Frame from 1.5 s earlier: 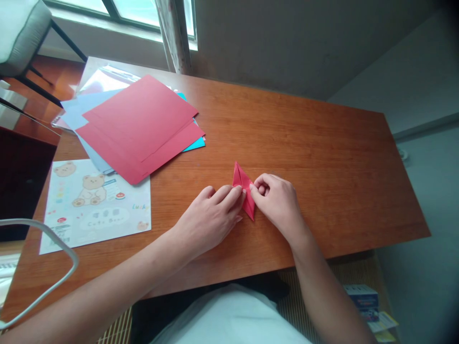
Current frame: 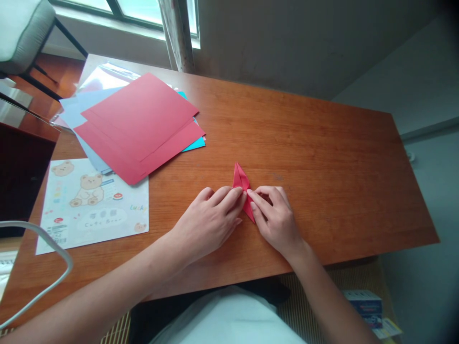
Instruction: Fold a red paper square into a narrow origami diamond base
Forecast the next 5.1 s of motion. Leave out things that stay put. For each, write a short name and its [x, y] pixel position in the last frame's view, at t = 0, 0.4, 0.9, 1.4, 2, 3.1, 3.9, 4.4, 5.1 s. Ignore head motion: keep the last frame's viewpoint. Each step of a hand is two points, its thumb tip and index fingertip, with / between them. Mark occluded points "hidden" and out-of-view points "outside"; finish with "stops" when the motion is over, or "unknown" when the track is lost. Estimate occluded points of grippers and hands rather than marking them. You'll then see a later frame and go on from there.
right hand: [255, 205]/[245, 191] [255, 205]/[245, 191] [263, 202]/[252, 190] [259, 209]/[248, 192] [257, 208]/[249, 195] [249, 186]/[253, 191] [246, 174]/[255, 178] [250, 190]/[263, 192] [253, 195]/[265, 196]

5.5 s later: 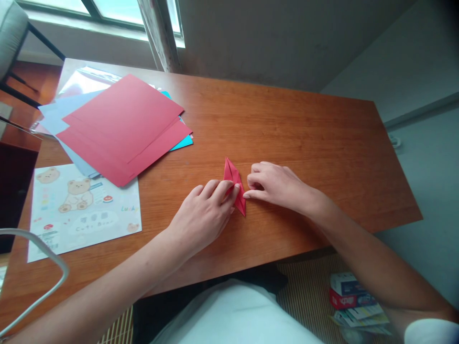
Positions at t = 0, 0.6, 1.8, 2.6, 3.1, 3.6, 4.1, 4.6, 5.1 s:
left hand: [229, 206]/[238, 190] [213, 193]/[226, 184] [215, 192]/[221, 190] [221, 195]/[218, 200] [226, 193]/[226, 194] [227, 191]/[222, 197] [229, 191]/[226, 196] [217, 214]/[235, 192] [222, 210]/[237, 191]
right hand: [245, 195]/[257, 193] [242, 192]/[242, 190] [240, 201]/[228, 193] [243, 202]/[230, 193] [243, 202]/[229, 194] [241, 201]/[228, 195] [241, 201]/[229, 195] [242, 201]/[230, 196] [248, 198]/[237, 192]

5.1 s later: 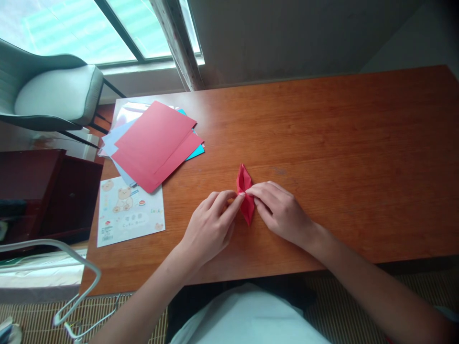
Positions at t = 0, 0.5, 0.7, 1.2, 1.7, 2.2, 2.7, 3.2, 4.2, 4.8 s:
left hand: [232, 214]/[246, 195] [231, 217]/[236, 195] [234, 216]/[236, 194] [233, 215]/[238, 194] [234, 213]/[245, 195] [234, 198]/[240, 195] [231, 204]/[244, 196] [235, 222]/[242, 196] [244, 226]/[243, 196] [241, 226]/[243, 195]
right hand: [257, 202]/[245, 196] [253, 204]/[239, 196] [252, 204]/[238, 196] [250, 205]/[235, 197] [259, 200]/[242, 196] [259, 200]/[242, 194] [260, 200]/[251, 196] [261, 201]/[249, 194] stops

